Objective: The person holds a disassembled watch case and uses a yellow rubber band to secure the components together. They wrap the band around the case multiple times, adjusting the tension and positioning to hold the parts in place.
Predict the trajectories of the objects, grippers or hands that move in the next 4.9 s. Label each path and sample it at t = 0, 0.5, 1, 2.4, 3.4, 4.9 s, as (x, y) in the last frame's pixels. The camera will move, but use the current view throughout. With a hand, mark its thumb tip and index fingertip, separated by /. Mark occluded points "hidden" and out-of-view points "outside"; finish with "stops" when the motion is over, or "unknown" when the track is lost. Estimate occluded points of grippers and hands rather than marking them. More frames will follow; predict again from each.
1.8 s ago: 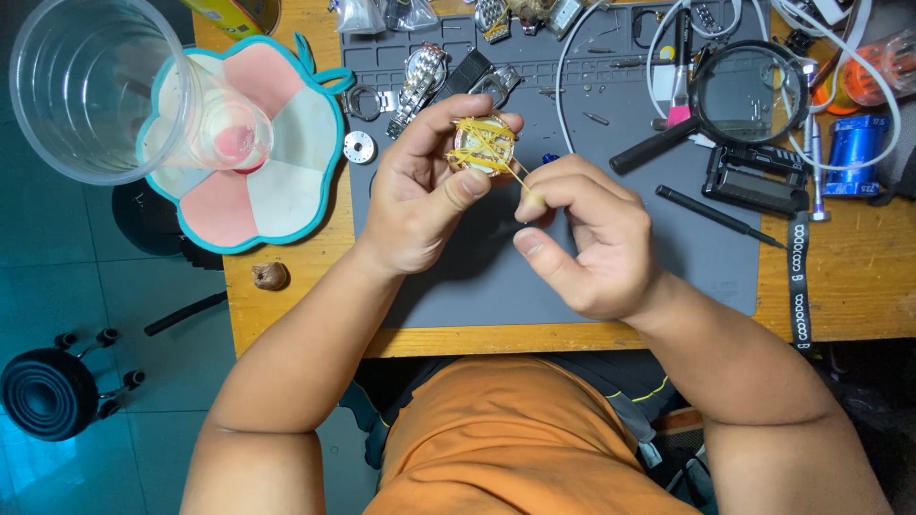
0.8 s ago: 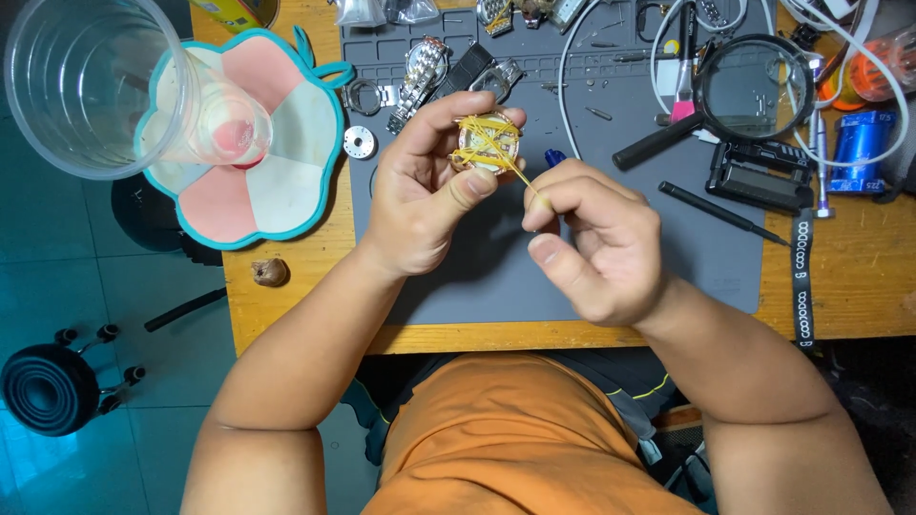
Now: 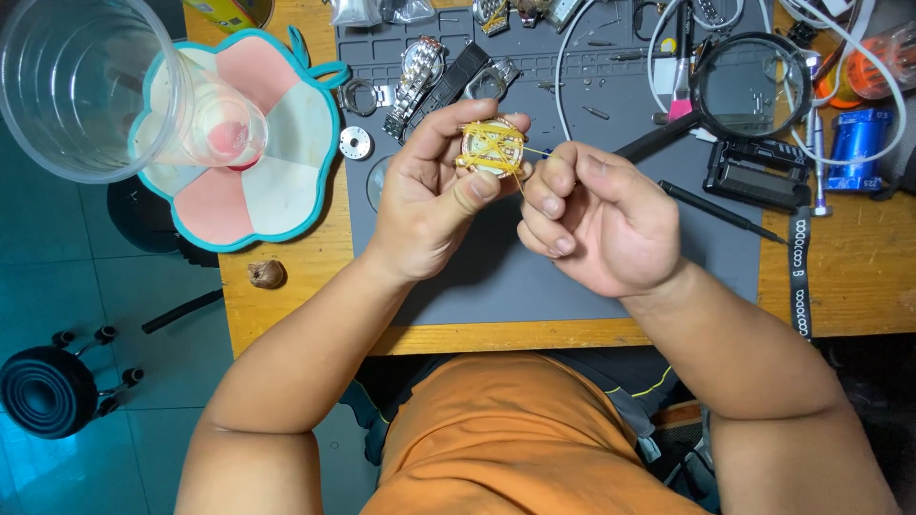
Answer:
gold watch case: (492, 147) (496, 152) (491, 143) (518, 146) (499, 172) (479, 159)
yellow rubber band: (510, 154) (506, 159) (501, 149) (516, 149) (503, 176) (486, 158)
left hand: (489, 181)/(489, 111) (493, 179)/(496, 118) (475, 156)/(495, 116) (502, 160)/(520, 153) (498, 197)/(524, 165) (475, 151)/(500, 134)
right hand: (580, 164)/(561, 194) (556, 170)/(554, 205) (535, 177)/(509, 203) (498, 195)/(512, 176) (503, 225)/(503, 192) (513, 201)/(499, 176)

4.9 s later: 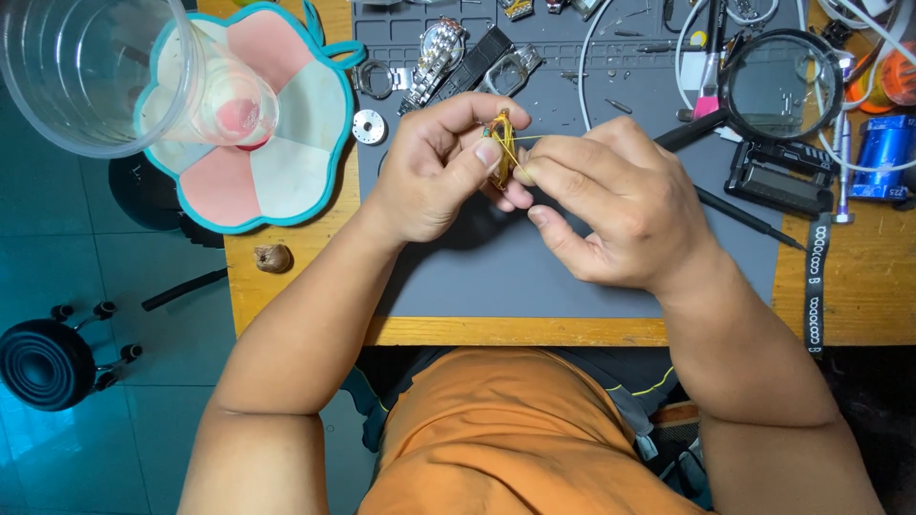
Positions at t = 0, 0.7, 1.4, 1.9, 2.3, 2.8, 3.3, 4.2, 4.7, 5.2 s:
gold watch case: (501, 149) (527, 154) (529, 159) (530, 150) (532, 145) (517, 123) (514, 107) (507, 104) (506, 102) (527, 126)
yellow rubber band: (508, 149) (531, 154) (526, 162) (530, 154) (530, 150) (521, 128) (517, 112) (509, 107) (508, 104) (528, 126)
left hand: (499, 141)/(524, 124) (516, 144)/(541, 100) (530, 169)/(533, 138) (529, 160)/(529, 137) (531, 153)/(522, 135) (516, 133)/(507, 112) (512, 125)/(500, 114) (498, 126)/(481, 118) (502, 124)/(482, 124) (520, 153)/(502, 136)
right hand: (534, 194)/(521, 168) (548, 166)/(536, 150) (537, 187)/(545, 158) (538, 173)/(555, 154) (544, 162)/(546, 141) (553, 168)/(586, 122) (567, 196)/(602, 72) (521, 315)/(553, 129) (491, 314)/(537, 146) (604, 134)/(583, 101)

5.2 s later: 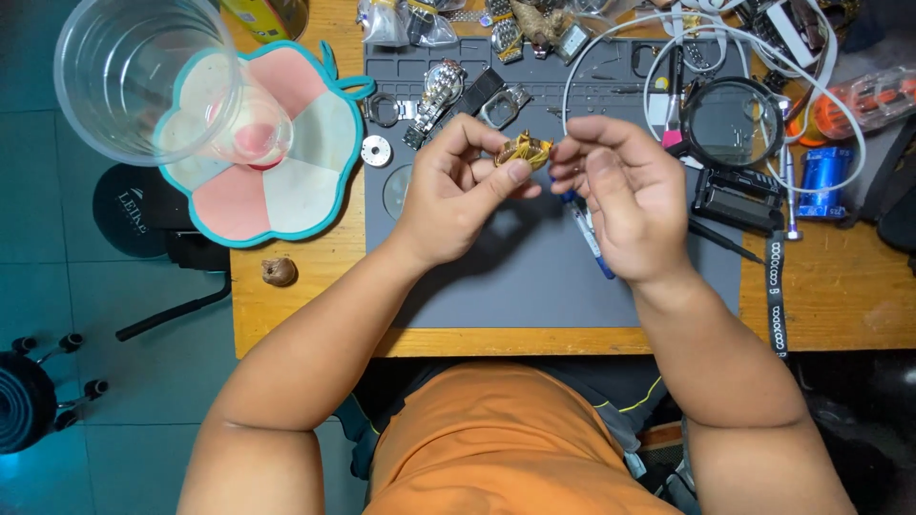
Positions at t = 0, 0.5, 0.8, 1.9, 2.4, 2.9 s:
gold watch case: (524, 152) (531, 161) (542, 160) (537, 69) stops
yellow rubber band: (525, 152) (531, 161) (542, 160) (537, 69) stops
left hand: (522, 171)/(506, 157) (532, 175)/(527, 162) (536, 177)/(533, 167) (480, 130)/(476, 115) (478, 153)/(475, 132) (476, 126)/(468, 92)
right hand: (594, 156)/(575, 129) (546, 164)/(544, 155) (555, 145)/(555, 120) outside unknown

